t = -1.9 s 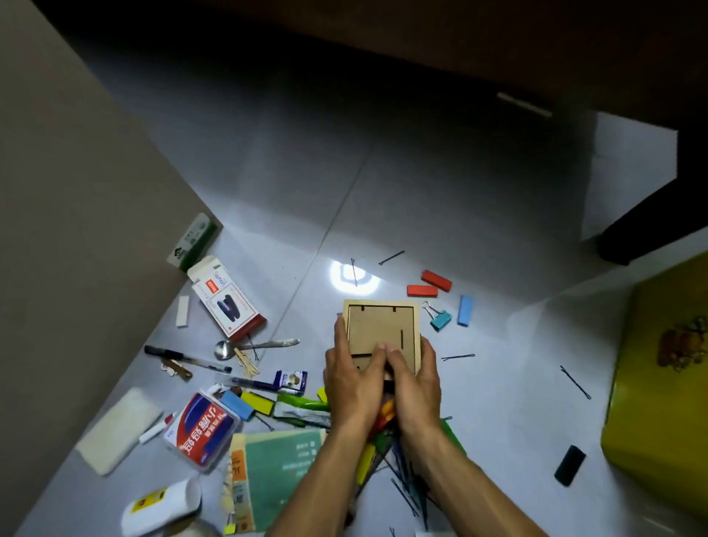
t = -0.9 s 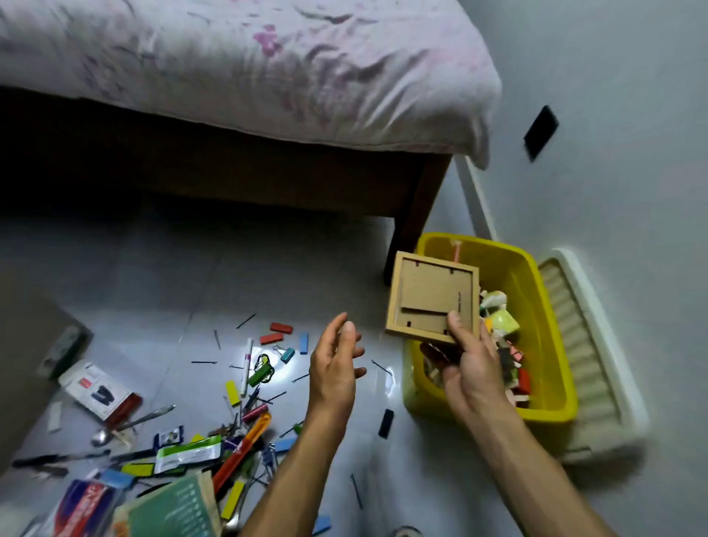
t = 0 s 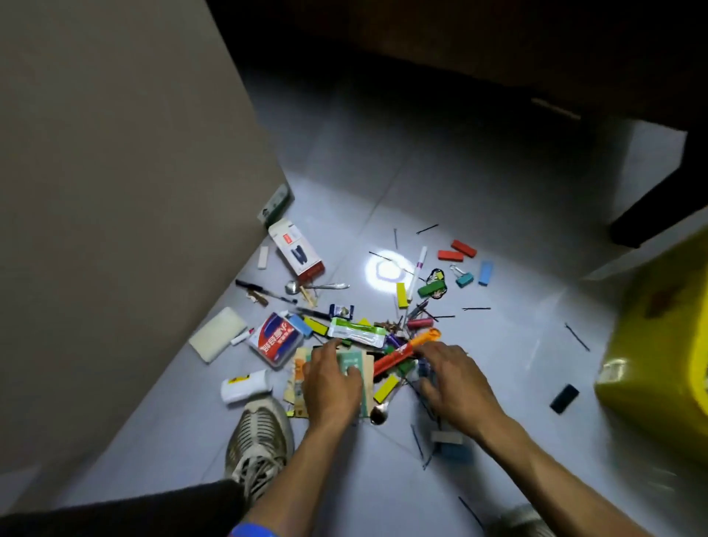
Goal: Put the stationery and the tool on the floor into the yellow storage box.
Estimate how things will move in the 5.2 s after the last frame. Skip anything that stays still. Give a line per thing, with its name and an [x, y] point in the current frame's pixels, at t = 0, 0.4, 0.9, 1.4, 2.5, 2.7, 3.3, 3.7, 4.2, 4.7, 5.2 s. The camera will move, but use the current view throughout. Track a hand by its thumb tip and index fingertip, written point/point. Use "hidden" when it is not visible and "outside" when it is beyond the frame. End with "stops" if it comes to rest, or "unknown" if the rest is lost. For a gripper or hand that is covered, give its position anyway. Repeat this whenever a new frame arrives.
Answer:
green and tan paper booklets: [337, 380] [339, 380] [363, 306] [342, 285] [343, 264] [340, 278] [372, 242] [378, 252] outside outside outside
red and blue plastic case: [275, 339] [275, 339] [273, 317] [369, 288] [357, 288] [357, 299] [385, 265] [393, 279] outside hidden hidden
green and white packet: [357, 332] [357, 332] [357, 332] [357, 332] [399, 275] [395, 286] [427, 261] [430, 281] outside outside hidden
white rectangular sponge: [218, 333] [218, 333] [218, 333] [218, 333] [219, 322] [221, 329] [282, 232] [282, 246] [563, 222] outside outside
white bottle with yellow label: [246, 386] [246, 386] [246, 386] [246, 386] [246, 386] [246, 386] [341, 341] [425, 301] [559, 236] outside outside
red and white stapler box: [297, 250] [297, 250] [297, 250] [297, 250] [297, 250] [297, 250] [311, 256] [312, 252] [598, 240] outside outside
left hand: [354, 373]/[337, 337] [345, 368]/[336, 350] [285, 337]/[267, 297] [354, 314]/[366, 286] [245, 328]/[219, 304] [244, 339]/[214, 326] [304, 243]/[276, 228] [312, 253]/[284, 240] [629, 265]/[601, 216] outside outside
right hand: [420, 381]/[407, 348] [353, 373]/[353, 327] [390, 314]/[392, 309] [366, 281]/[372, 284] [370, 271]/[370, 265] [367, 282]/[367, 278] [400, 252]/[399, 247] [406, 264]/[406, 258] outside outside outside

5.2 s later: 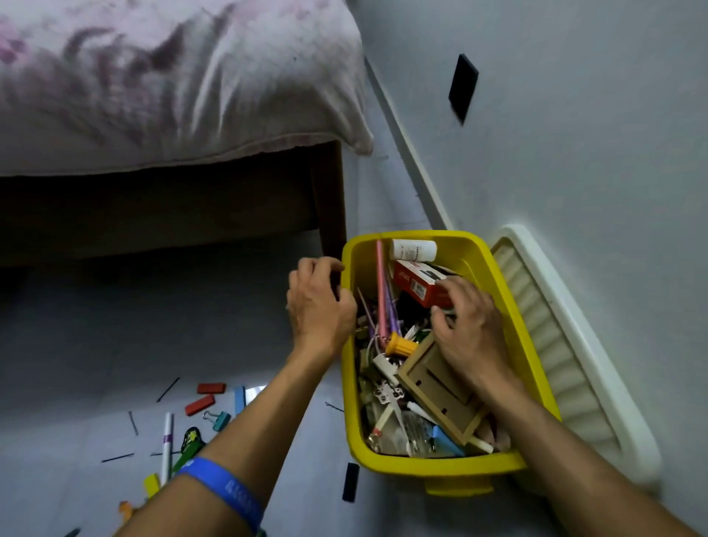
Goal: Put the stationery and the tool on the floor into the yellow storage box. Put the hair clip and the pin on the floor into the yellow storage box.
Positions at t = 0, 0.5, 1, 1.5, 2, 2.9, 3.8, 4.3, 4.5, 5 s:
white rectangular sponge: [326, 278] [287, 300] [307, 302] [271, 375] [397, 311] stops
red and white stapler box: [424, 283] [424, 283] [424, 283] [424, 283] [414, 275] [400, 298] stops
left hand: [334, 291]/[333, 273] [262, 369]/[258, 345] [206, 382]/[207, 357] [222, 404]/[226, 380] [370, 367]/[378, 338] [225, 429]/[231, 397] outside outside outside outside
right hand: [431, 308]/[433, 284] [294, 332]/[296, 318] [293, 338]/[297, 301] [246, 396]/[268, 374] [401, 271]/[420, 241] [305, 392]/[301, 354] outside outside outside/[265, 530] [281, 471]/[300, 426]

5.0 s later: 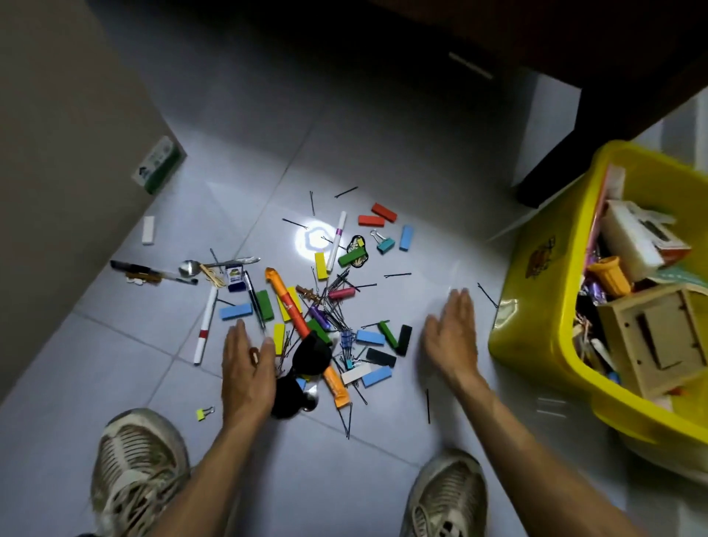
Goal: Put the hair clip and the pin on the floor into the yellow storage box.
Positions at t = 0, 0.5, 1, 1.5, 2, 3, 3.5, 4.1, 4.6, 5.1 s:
black sunglasses: [300, 375] [300, 375] [300, 375] [300, 375] [300, 375] [300, 375] [302, 376] [316, 412] hidden hidden
long orange and red stick packet: [306, 335] [306, 335] [306, 335] [306, 335] [306, 335] [306, 335] [303, 336] [321, 339] [397, 313] outside
black block: [404, 340] [404, 340] [404, 340] [404, 340] [398, 342] [387, 347] hidden hidden hidden hidden
white marker with red band: [206, 324] [206, 324] [206, 324] [206, 324] [127, 375] [235, 353] [238, 320] hidden hidden hidden
black gel pen: [153, 272] [147, 272] [267, 239] stops
pink cylinder: [342, 293] [342, 293] [342, 293] [342, 293] [342, 293] [342, 293] [342, 293] [341, 299] [340, 312] [339, 325]
left hand: [264, 338]/[236, 319] [186, 278]/[149, 261] [202, 232]/[174, 212] [255, 266]/[237, 244] [200, 334]/[163, 327] [239, 404]/[220, 395] [273, 322]/[243, 324] [305, 308]/[315, 303] [388, 260]/[399, 257] outside
right hand: [435, 313]/[462, 289] [352, 260]/[364, 235] [315, 207]/[324, 177] [330, 215]/[340, 194] [364, 310]/[379, 290] [376, 363]/[382, 344] [335, 312]/[350, 296] [318, 307]/[309, 301] [406, 261]/[394, 254] outside

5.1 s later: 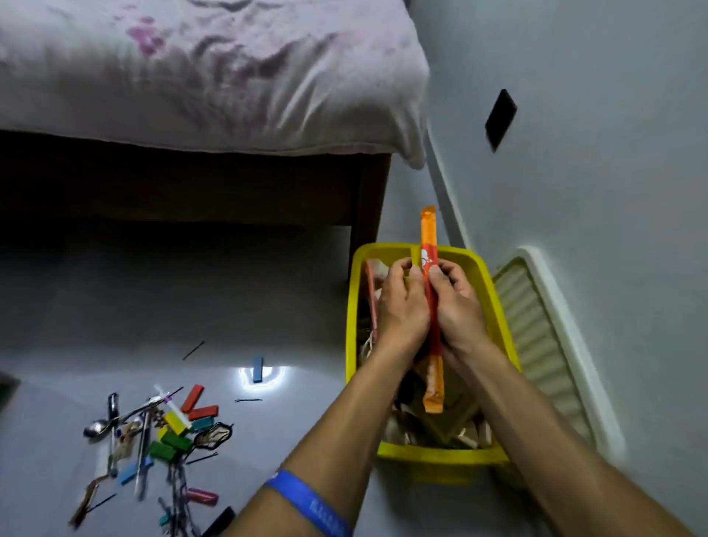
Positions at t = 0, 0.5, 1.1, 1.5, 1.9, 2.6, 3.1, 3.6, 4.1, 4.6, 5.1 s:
long orange and red stick packet: [431, 310] [410, 343] stops
red block: [204, 412] [204, 412] hidden hidden hidden [173, 428] [165, 440] stops
white marker with purple band: [169, 404] [169, 404] [169, 404] [169, 404] [177, 443] [178, 437] [179, 433] [235, 370] [432, 311] [430, 347] [429, 379]
small metal spoon: [120, 419] [120, 419] [120, 419] [131, 410] [162, 436] hidden hidden hidden hidden hidden hidden
black gel pen: [113, 432] [113, 432] [113, 432] [110, 417] [155, 427] [154, 430] [173, 423] [221, 357] [410, 298] hidden hidden
left hand: [415, 266]/[420, 263] [397, 336]/[399, 313] [196, 414]/[196, 384] [114, 438]/[92, 416] [133, 453]/[123, 428] [146, 445]/[147, 436] [151, 451]/[161, 440] [182, 384]/[213, 380] [372, 291]/[401, 310] [352, 334]/[367, 354] [229, 380]/[243, 383]
right hand: [426, 266]/[418, 264] [412, 336]/[408, 307] [237, 422]/[233, 394] [167, 390]/[164, 367] [184, 395]/[187, 386] [153, 442]/[163, 427] [167, 441]/[159, 452] [219, 378]/[211, 391] [420, 304]/[406, 304] [392, 372]/[386, 343] [288, 393]/[281, 378]

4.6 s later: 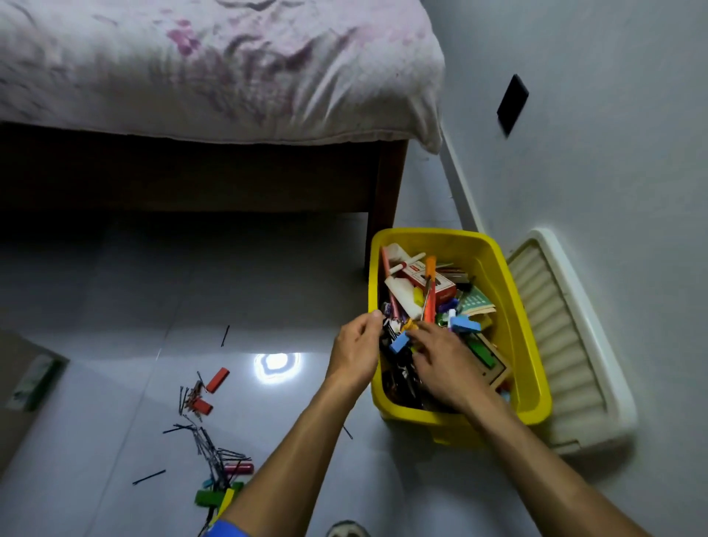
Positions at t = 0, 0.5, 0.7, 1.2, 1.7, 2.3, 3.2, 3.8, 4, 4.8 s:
red block: [217, 380] [217, 380] [217, 380] [217, 380] [204, 422] [194, 438] [178, 469] [178, 469] [178, 469] [194, 448]
white marker with purple band: [448, 323] [445, 354] stops
gold ornate hair clip: [193, 396] [193, 396] [193, 396] [193, 396] [189, 427] [184, 470] [146, 513] stops
yellow block: hidden hidden hidden [207, 506] [207, 506] [207, 506] [207, 506] [207, 506] [207, 506] [190, 486]
green block: [210, 498] [210, 498] [210, 498] [210, 498] [210, 498] [210, 498] [210, 498] [210, 498] [210, 498] [193, 486]
left hand: [377, 309]/[391, 328] [265, 352]/[276, 355] [213, 394]/[224, 393] [143, 445]/[146, 435] [188, 424]/[186, 395] [157, 484]/[161, 459] outside outside outside/[173, 530] [175, 499]/[155, 503]
right hand: [413, 346]/[407, 320] [319, 363]/[312, 351] [321, 409]/[327, 394] [226, 359]/[224, 346] [204, 377]/[204, 371] [215, 418]/[218, 419] [211, 390]/[213, 361] [263, 517]/[268, 525] [249, 497]/[244, 511] [210, 458]/[215, 445]

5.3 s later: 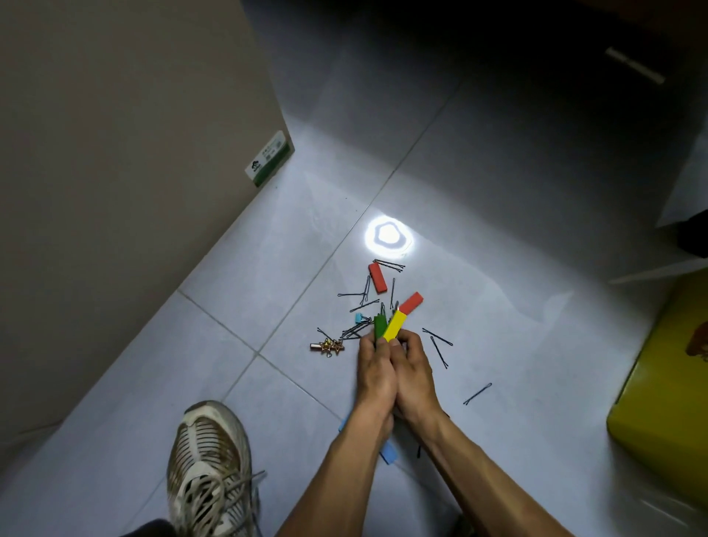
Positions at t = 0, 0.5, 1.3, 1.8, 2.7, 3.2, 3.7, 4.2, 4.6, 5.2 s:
red block: [410, 302] [410, 302] [410, 302] [410, 302] [410, 302] [410, 302] [410, 302] [399, 311] [430, 314] [400, 334]
red block: [377, 278] [377, 278] [377, 278] [377, 278] [377, 278] [377, 278] [377, 278] [374, 273] [376, 332] [376, 332]
gold ornate hair clip: [327, 347] [327, 347] [327, 347] [327, 347] [328, 348] [327, 347] [332, 345] [358, 351] [367, 350] [367, 350]
white block: [398, 446] [398, 446] [398, 446] [398, 446] [398, 446] [384, 429] [395, 371] stops
light blue block: [407, 457] [407, 457] [407, 457] [407, 457] [407, 457] [407, 457] [366, 394] stops
yellow block: [395, 324] [586, 292] outside outside hidden hidden hidden hidden hidden hidden
green block: [381, 326] [533, 281] outside outside hidden hidden hidden hidden hidden hidden
bunch of black bobby pins: [388, 350] [388, 350] [388, 350] [388, 350] [388, 350] [388, 350] [388, 350] [388, 350] [388, 350] [375, 369]
left hand: [382, 341]/[391, 334] [570, 320]/[591, 323] outside [609, 372]/[619, 356] [333, 375]/[341, 374] [368, 430]/[372, 432] [328, 351]/[325, 326] [345, 356]/[330, 324] [336, 350]/[323, 318] [348, 340]/[345, 312]
right hand: [393, 342]/[387, 336] [585, 325]/[571, 314] outside [652, 434]/[644, 402] [435, 451]/[440, 464] [412, 418]/[398, 415] [393, 405]/[378, 401] [375, 272]/[378, 254] [420, 326]/[424, 305] [426, 363]/[442, 339]

